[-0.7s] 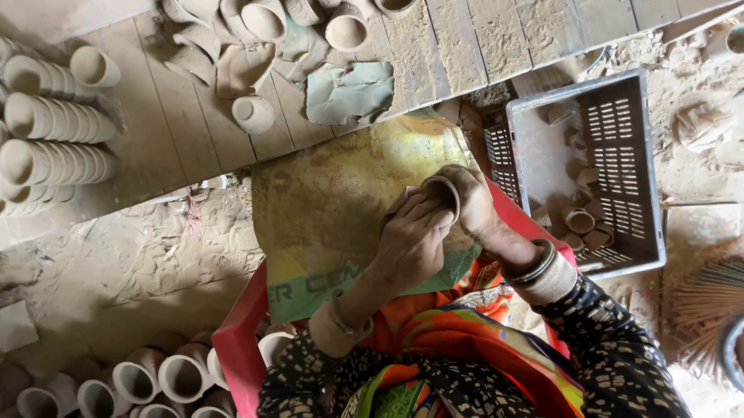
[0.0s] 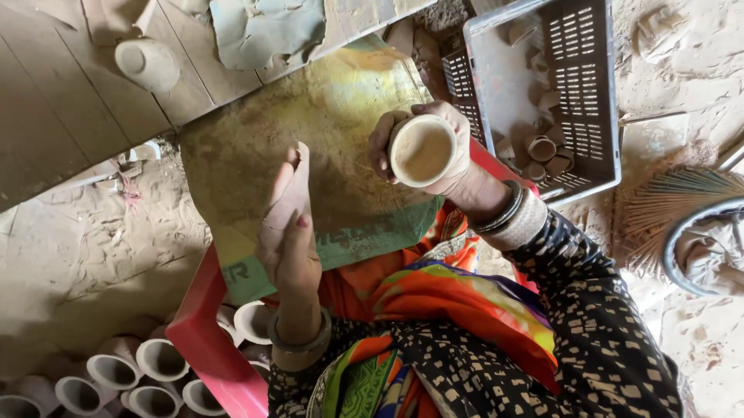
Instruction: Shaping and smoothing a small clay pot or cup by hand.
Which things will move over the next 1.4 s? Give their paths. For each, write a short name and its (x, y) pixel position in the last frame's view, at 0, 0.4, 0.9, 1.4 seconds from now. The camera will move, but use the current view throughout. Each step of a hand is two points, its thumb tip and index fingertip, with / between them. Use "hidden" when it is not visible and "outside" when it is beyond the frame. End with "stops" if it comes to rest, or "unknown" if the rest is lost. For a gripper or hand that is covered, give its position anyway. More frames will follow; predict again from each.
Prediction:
small clay cup: (422, 151) (400, 155) (403, 167) (406, 178)
brownish piece of sandpaper: (291, 193) (307, 172) (366, 155) (345, 132)
left hand: (302, 216)/(296, 177) (337, 203)/(323, 148) (429, 185)/(426, 135) (397, 157)/(397, 107)
right hand: (428, 103)/(386, 148) (406, 111)/(376, 128) (369, 172)/(365, 122) (388, 159)/(381, 148)

